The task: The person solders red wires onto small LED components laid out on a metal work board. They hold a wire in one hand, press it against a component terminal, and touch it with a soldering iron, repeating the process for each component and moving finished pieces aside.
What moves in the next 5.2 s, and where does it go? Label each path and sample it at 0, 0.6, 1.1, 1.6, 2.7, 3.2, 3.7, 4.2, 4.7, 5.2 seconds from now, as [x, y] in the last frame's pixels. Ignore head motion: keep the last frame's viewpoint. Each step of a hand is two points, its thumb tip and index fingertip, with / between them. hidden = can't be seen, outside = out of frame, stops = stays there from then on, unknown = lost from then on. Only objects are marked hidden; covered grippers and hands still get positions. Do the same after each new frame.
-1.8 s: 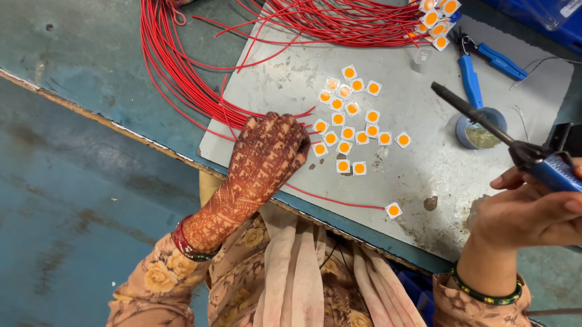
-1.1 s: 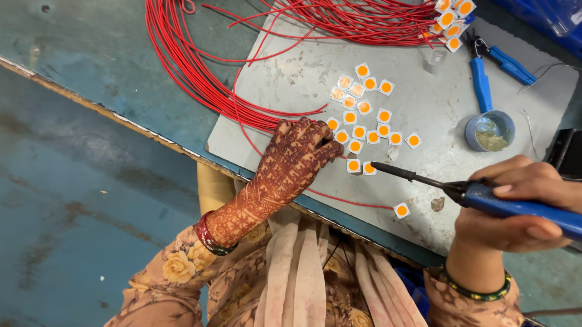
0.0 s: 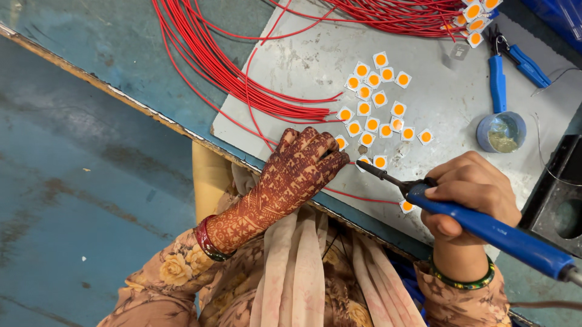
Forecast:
blue-handled soldering iron: [450, 211] [437, 206] [454, 205] [520, 193] [515, 177] [507, 192] [479, 211] [474, 210] [476, 212] [466, 215]
square white and orange LED chip: [364, 163] [364, 163] [364, 163] [369, 182] [389, 199] stops
single red wire: [223, 114] [222, 111] [223, 113] [222, 117] [239, 145] stops
left hand: [335, 169]/[342, 157] [338, 170]/[344, 158] [340, 171]/[347, 158] [342, 187]/[350, 176] [296, 114]/[295, 96] [308, 115]/[313, 101] [344, 174]/[349, 164] [345, 174]/[350, 163] [347, 174]/[350, 162] [350, 173]/[351, 162]
right hand: [440, 224]/[443, 184] [415, 209]/[426, 179] [445, 215]/[450, 176] [578, 225]/[557, 192] [550, 192]/[531, 186] [562, 224]/[529, 197] [496, 230]/[484, 186] [476, 223]/[469, 182] [480, 223]/[470, 183] [459, 224]/[454, 185]

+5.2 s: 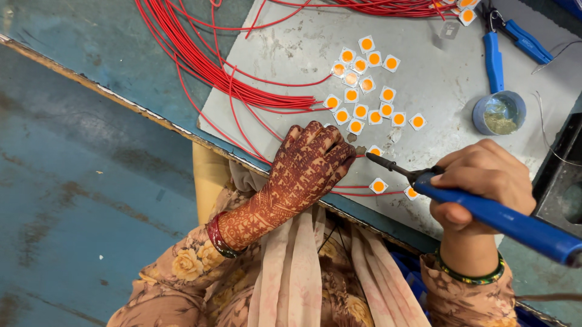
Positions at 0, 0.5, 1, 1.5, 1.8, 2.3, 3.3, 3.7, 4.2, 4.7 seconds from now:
blue-handled soldering iron: [459, 200] [445, 207] [460, 198] [454, 200] [475, 196] [454, 202] [512, 198] [508, 190] [503, 191] [477, 198]
single red wire: [256, 117] [258, 115] [258, 115] [258, 115] [258, 115] [259, 113] [254, 116] [270, 108] [259, 112] [256, 114]
left hand: [347, 164]/[347, 152] [350, 163]/[350, 152] [349, 165]/[349, 152] [351, 163]/[352, 150] [352, 163]/[352, 149] [353, 163]/[353, 149] [345, 158]/[355, 143] [355, 136]/[365, 120] [349, 150]/[353, 137] [347, 159]/[351, 147]
right hand: [450, 209]/[449, 170] [421, 211]/[431, 177] [454, 208]/[454, 168] [448, 211]/[452, 172] [484, 208]/[485, 168] [442, 210]/[446, 172] [570, 232]/[532, 190] [558, 214]/[538, 177] [544, 215]/[528, 176] [486, 216]/[482, 173]

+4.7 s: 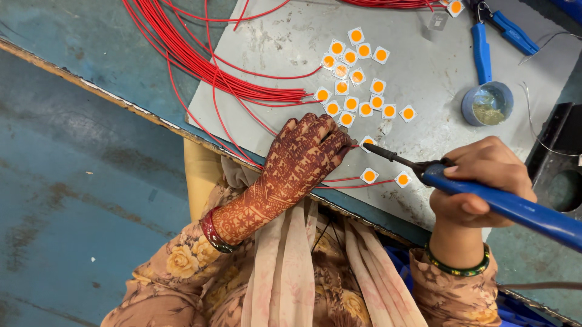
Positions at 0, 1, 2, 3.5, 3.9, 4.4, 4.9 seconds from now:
blue-handled soldering iron: [467, 188] [459, 187] [480, 189] [434, 227] [491, 210] [479, 196] [464, 194]
left hand: [340, 153]/[343, 141] [344, 152]/[346, 141] [351, 149]/[345, 140] [353, 151]/[349, 139] [354, 148]/[349, 136] [342, 152]/[344, 139] [336, 154]/[349, 143]
right hand: [475, 205]/[472, 164] [459, 196]/[459, 160] [505, 214]/[500, 169] [414, 238]/[426, 196] [519, 243]/[513, 194] [503, 221]/[501, 183] [471, 214]/[474, 172]

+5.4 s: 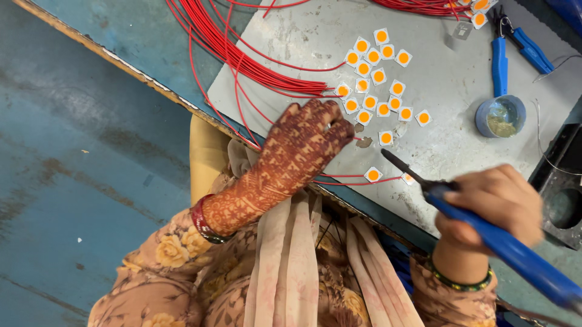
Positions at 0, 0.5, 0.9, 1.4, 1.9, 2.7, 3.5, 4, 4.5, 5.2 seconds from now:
blue-handled soldering iron: [466, 218] [473, 214] [464, 216] [455, 222] [492, 213] [543, 210] [502, 190] [480, 180] [475, 179] [468, 183]
single red wire: [249, 101] [259, 101] [264, 100] [267, 102] [244, 99] [252, 86] [247, 96] [248, 98] stops
left hand: [340, 145]/[345, 133] [348, 156]/[355, 145] [357, 158]/[359, 146] [359, 160]/[361, 149] [345, 148]/[343, 134] [362, 140]/[377, 121] [353, 148]/[357, 137] stops
right hand: [466, 235]/[472, 195] [480, 227]/[483, 191] [462, 224]/[465, 189] [441, 223]/[450, 191] [503, 237]/[518, 207] outside/[573, 215] [529, 215]/[528, 174] [480, 196]/[487, 156] [477, 197]/[486, 155] [463, 196]/[470, 158]

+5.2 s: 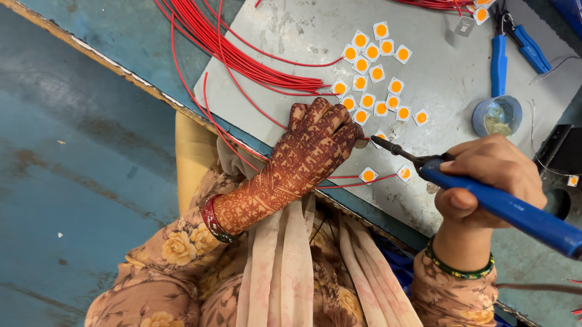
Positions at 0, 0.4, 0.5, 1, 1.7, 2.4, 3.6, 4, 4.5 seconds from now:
blue-handled soldering iron: [464, 185] [479, 186] [482, 186] [518, 188] [519, 195] [528, 193] [559, 193] [539, 192] [564, 186]
orange LED chip with red lead: [406, 173] [406, 173] [406, 173] [406, 173] [406, 173] [397, 176] outside hidden hidden
square white and orange LED chip: [368, 175] [368, 175] [368, 175] [368, 175] [368, 175] [355, 178] outside hidden hidden
square white and orange LED chip: [379, 139] [379, 139] [379, 139] [379, 139] [379, 139] [361, 164] outside hidden hidden
single red wire: [216, 126] [216, 126] [216, 126] [216, 126] [216, 126] [221, 144] hidden hidden hidden
single red wire: [242, 92] [243, 92] [243, 93] [238, 91] [224, 79] [208, 95] hidden hidden hidden
left hand: [347, 147]/[353, 133] [348, 147]/[352, 131] [348, 146]/[353, 130] [345, 146]/[351, 133] [322, 158]/[328, 134] [298, 183]/[299, 172] outside [389, 8]/outside [360, 102]/[385, 91]
right hand: [460, 200]/[466, 159] [493, 208]/[504, 167] [501, 208]/[508, 168] [581, 222]/[557, 193] [568, 230]/[537, 204] outside/[550, 202] [577, 237]/[533, 200] [571, 217]/[523, 206] outside/[581, 191]

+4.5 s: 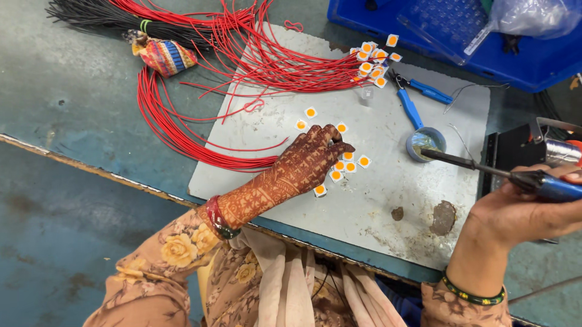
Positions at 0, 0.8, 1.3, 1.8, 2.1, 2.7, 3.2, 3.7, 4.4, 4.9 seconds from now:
blue-handled soldering iron: [541, 183] [504, 165] [503, 190] [504, 176] [522, 168] [500, 183] [500, 194] [489, 196] [482, 192] [473, 190]
square white and orange LED chip: [320, 190] [320, 190] [320, 190] [320, 190] [320, 190] [320, 190] [297, 200] [326, 221] [333, 208] [333, 208]
left hand: [333, 160]/[350, 147] [318, 153]/[342, 131] [270, 187]/[272, 168] [263, 167]/[260, 156] [268, 155]/[265, 148] [290, 188]/[279, 168] [288, 200]/[304, 187] [328, 229]/[326, 212] [282, 171]/[276, 157] [279, 156]/[272, 140]
right hand: outside/[560, 183] [550, 186]/[518, 166] [544, 214]/[501, 203] [548, 203]/[500, 192] [572, 201]/[517, 193] [556, 195]/[520, 187] [554, 203]/[516, 198] [528, 197]/[507, 192] [531, 212]/[496, 199] [510, 198]/[489, 184]

